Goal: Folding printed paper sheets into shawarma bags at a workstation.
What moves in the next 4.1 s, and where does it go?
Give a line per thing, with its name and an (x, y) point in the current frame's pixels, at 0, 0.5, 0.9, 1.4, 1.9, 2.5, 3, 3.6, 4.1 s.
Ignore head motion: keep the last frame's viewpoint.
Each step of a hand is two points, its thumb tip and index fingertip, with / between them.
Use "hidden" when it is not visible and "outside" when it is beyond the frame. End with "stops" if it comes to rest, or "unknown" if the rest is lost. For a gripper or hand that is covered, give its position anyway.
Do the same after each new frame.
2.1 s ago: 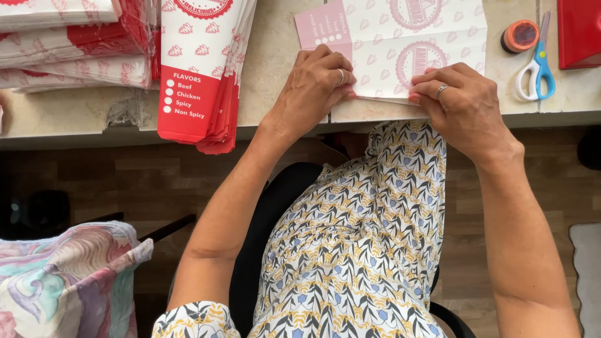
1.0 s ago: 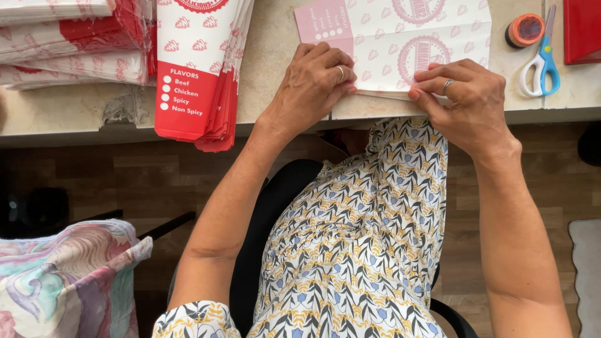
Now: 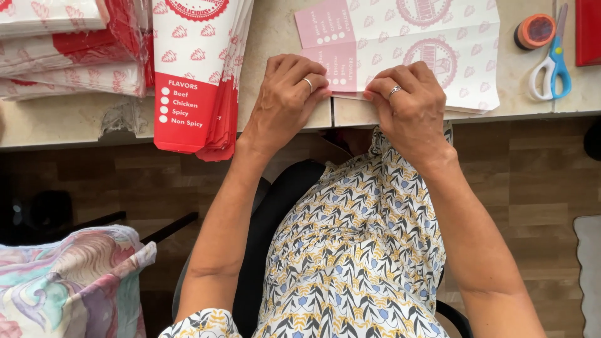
left hand: (331, 87)/(322, 85) (327, 93)/(319, 84) (314, 83)/(309, 85) (315, 73)/(308, 80) (309, 73)/(298, 57) (325, 102)/(339, 83) (367, 129)/(368, 85) (372, 156)/(386, 85) (376, 153)/(396, 85)
right hand: (366, 84)/(372, 87) (356, 86)/(363, 89) (360, 87)/(364, 91) (361, 87)/(369, 82) (361, 86)/(371, 81) (380, 88)/(392, 83) (392, 88)/(401, 85) (428, 91)/(440, 87) (423, 93)/(430, 87)

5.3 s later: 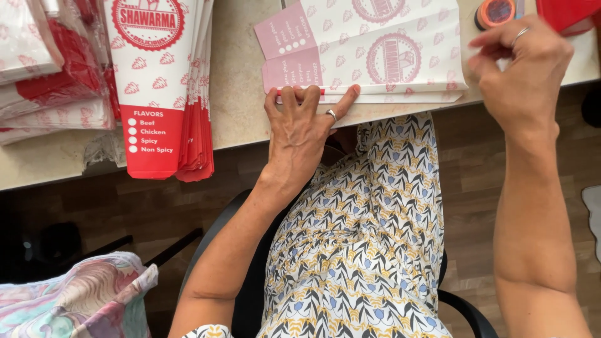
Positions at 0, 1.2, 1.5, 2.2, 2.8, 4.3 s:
printed shawarma paper sheet: (364, 41) (359, 37) (359, 37) (349, 36) stops
small round orange creasing tool: (496, 13) (437, 88) (389, 93) (333, 89) (301, 87) (301, 82)
left hand: (300, 117)/(356, 88) (293, 124)/(352, 88) (302, 123)/(355, 88) (300, 108)/(303, 78) (341, 141)/(310, 81) (318, 90)/(319, 78)
right hand: (483, 62)/(474, 44) (426, 94)/(436, 81) (374, 106)/(381, 86) (326, 105)/(336, 75) (325, 108)/(337, 86) (347, 100)/(350, 91)

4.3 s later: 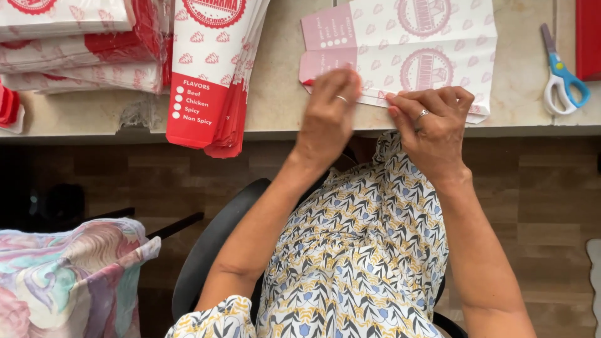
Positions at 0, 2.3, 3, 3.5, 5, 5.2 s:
printed shawarma paper sheet: (402, 47) (404, 39) (397, 55) (406, 60) (410, 62) (409, 64)
small round orange creasing tool: (346, 81) (286, 61) stops
left hand: (358, 92)/(362, 80) (385, 116)/(366, 75) (369, 98)/(362, 83) (331, 60)/(327, 77) (354, 61)/(351, 75) (355, 69)/(364, 70)
right hand: (387, 105)/(390, 97) outside (374, 71)/(376, 78) (400, 86)/(402, 84) (458, 102)/(460, 106) (460, 103)/(462, 108)

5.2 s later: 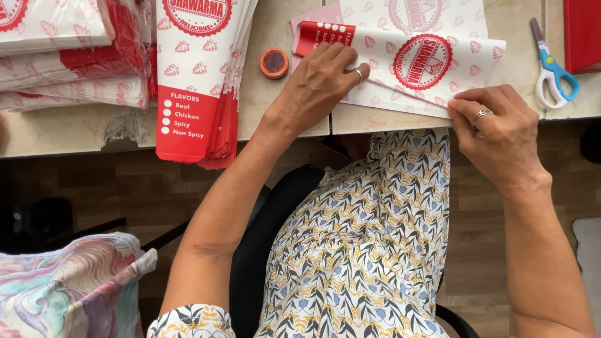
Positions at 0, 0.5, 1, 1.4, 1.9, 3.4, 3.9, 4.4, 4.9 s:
printed shawarma paper sheet: (400, 62) (402, 61) (398, 60) (398, 60) (397, 54) (399, 58) (400, 60) (429, 59) (398, 65)
small round orange creasing tool: (273, 63) (273, 63) (273, 63) (263, 57) (374, 43) (499, 55) (473, 117) (312, 28) (510, 57)
left hand: (345, 69)/(354, 69) (351, 65)/(356, 68) (407, 128)/(391, 74) (384, 124)/(381, 86) (366, 122)/(386, 84) (375, 128)/(394, 83) (378, 126)/(394, 84) (378, 126)/(397, 85) (378, 95)/(394, 77)
right hand: (452, 100)/(454, 105) (453, 95)/(441, 98) (459, 104)/(437, 99) (277, 73)/(263, 69) (362, 49)/(360, 34) (484, 57)/(492, 38) (459, 121)/(467, 100) (307, 39)/(300, 24) (503, 58)/(507, 45)

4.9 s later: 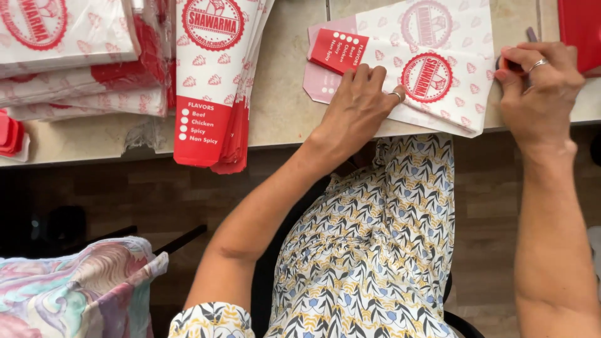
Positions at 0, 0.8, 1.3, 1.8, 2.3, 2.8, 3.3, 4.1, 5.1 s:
printed shawarma paper sheet: (402, 73) (248, 53) (221, 59) (211, 78) stops
printed shawarma paper sheet: (408, 26) (408, 26) (404, 59) (405, 58) (404, 55) (405, 56) (404, 56) (403, 60) (407, 61)
small round orange creasing tool: (511, 64) (520, 59) (530, 58) stops
left hand: (383, 102)/(398, 85) (207, 48)/(224, 53) (243, 97)/(203, 66) (335, 104)/(331, 77) (370, 111)/(368, 99) (371, 105)/(368, 100) (365, 99)/(360, 100) (328, 94)/(318, 94) (323, 83)/(313, 88)
right hand: (504, 65)/(507, 52) (522, 69)/(521, 45) (428, 122)/(439, 113) (426, 119)/(432, 119) (430, 116)/(435, 117) (423, 119)/(432, 116) (420, 110)/(429, 112) (367, 105)/(373, 105) (366, 97)/(376, 95)

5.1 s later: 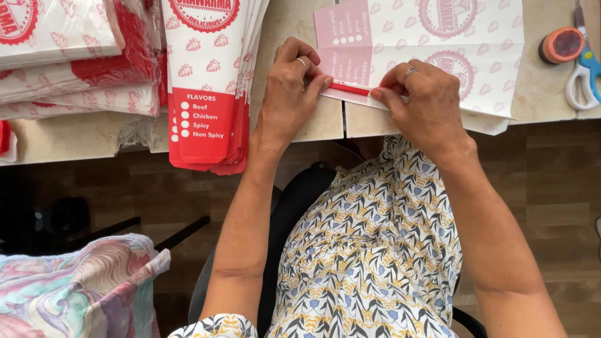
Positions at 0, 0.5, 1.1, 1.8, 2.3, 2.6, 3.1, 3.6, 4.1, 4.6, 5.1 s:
printed shawarma paper sheet: (419, 49) (420, 47) (420, 49) (421, 48) (422, 47) (416, 39) (417, 41) (416, 45) (414, 41) stops
small round orange creasing tool: (562, 46) (562, 46) (562, 46) (562, 46) (562, 46) (562, 46) (562, 46) (562, 46) (484, 69) (486, 103) (470, 101)
left hand: (328, 76)/(316, 81) (322, 74)/(336, 76) (354, 110)/(355, 85) (391, 151)/(394, 95) (392, 160)/(418, 97) (395, 150)/(415, 87) (394, 154)/(415, 88) (391, 151)/(412, 86) (388, 148)/(411, 88) (348, 118)/(411, 89) (350, 120)/(407, 90)
right hand: (374, 90)/(386, 88) (373, 94)/(382, 88) (414, 96)/(422, 99) (421, 106)/(440, 102) (438, 106)/(449, 101) (441, 93)/(456, 87) (458, 96)/(470, 91) (510, 101)/(517, 87) (466, 79)/(480, 64) (463, 109)/(476, 98) (448, 110)/(459, 97)

